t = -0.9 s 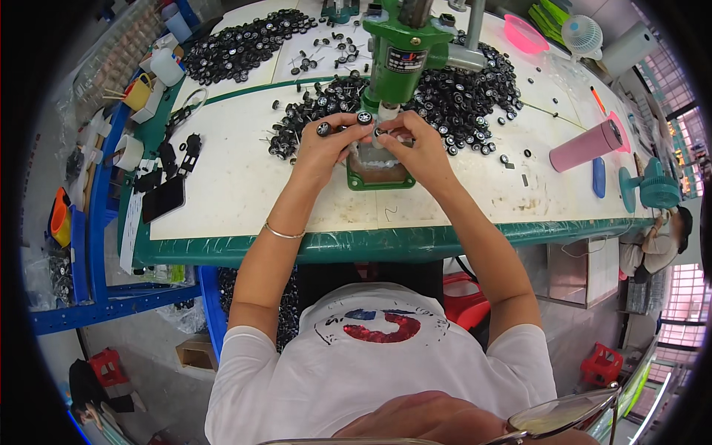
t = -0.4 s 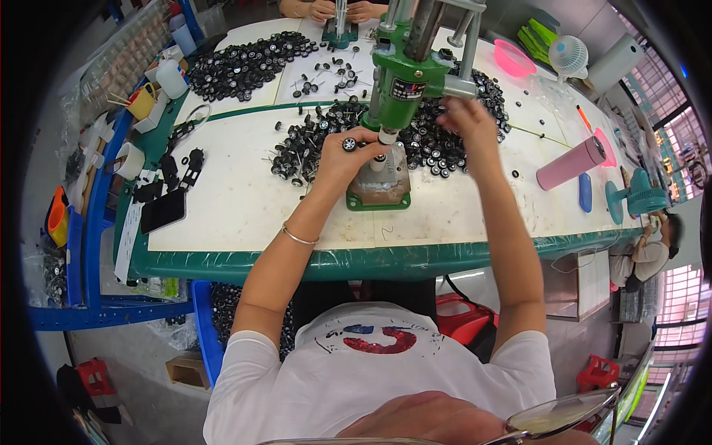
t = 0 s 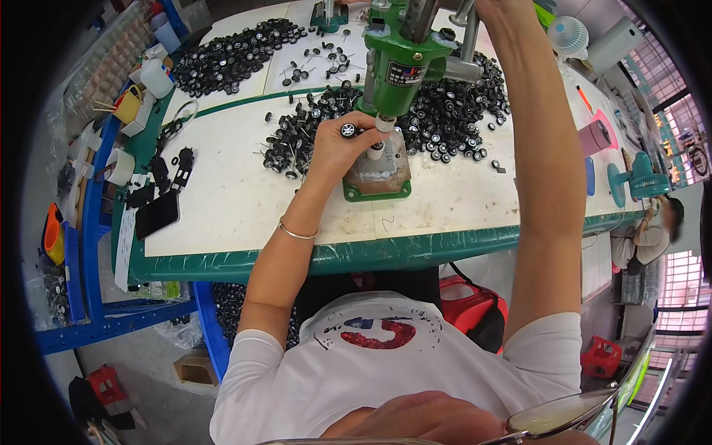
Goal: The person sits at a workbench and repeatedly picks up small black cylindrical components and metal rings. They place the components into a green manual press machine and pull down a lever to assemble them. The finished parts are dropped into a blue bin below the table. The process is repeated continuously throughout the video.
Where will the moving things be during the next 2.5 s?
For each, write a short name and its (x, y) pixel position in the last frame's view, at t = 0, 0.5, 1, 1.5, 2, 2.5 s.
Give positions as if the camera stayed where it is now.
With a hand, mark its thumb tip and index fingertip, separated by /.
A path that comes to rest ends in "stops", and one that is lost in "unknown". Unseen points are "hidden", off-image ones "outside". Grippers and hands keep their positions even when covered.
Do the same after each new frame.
metal press lever with red knob: (472, 28) (507, 49) (528, 59) (464, 26) (460, 37) (460, 37)
black toy wheels with metal axles: (348, 130) (355, 133) (358, 126) (322, 141) (309, 172) (318, 177)
small black toy wheel: (377, 146) (377, 146) (375, 147) (313, 161) hidden hidden
left hand: (381, 138)/(380, 133) (379, 140)/(377, 132) (384, 139)/(379, 121) (323, 115)/(325, 114) (321, 178)/(317, 166) (318, 178)/(314, 170)
right hand: outside (580, 3)/(562, 29) (582, 27)/(560, 63) outside (452, 143)/(451, 137) (445, 165)/(448, 156)

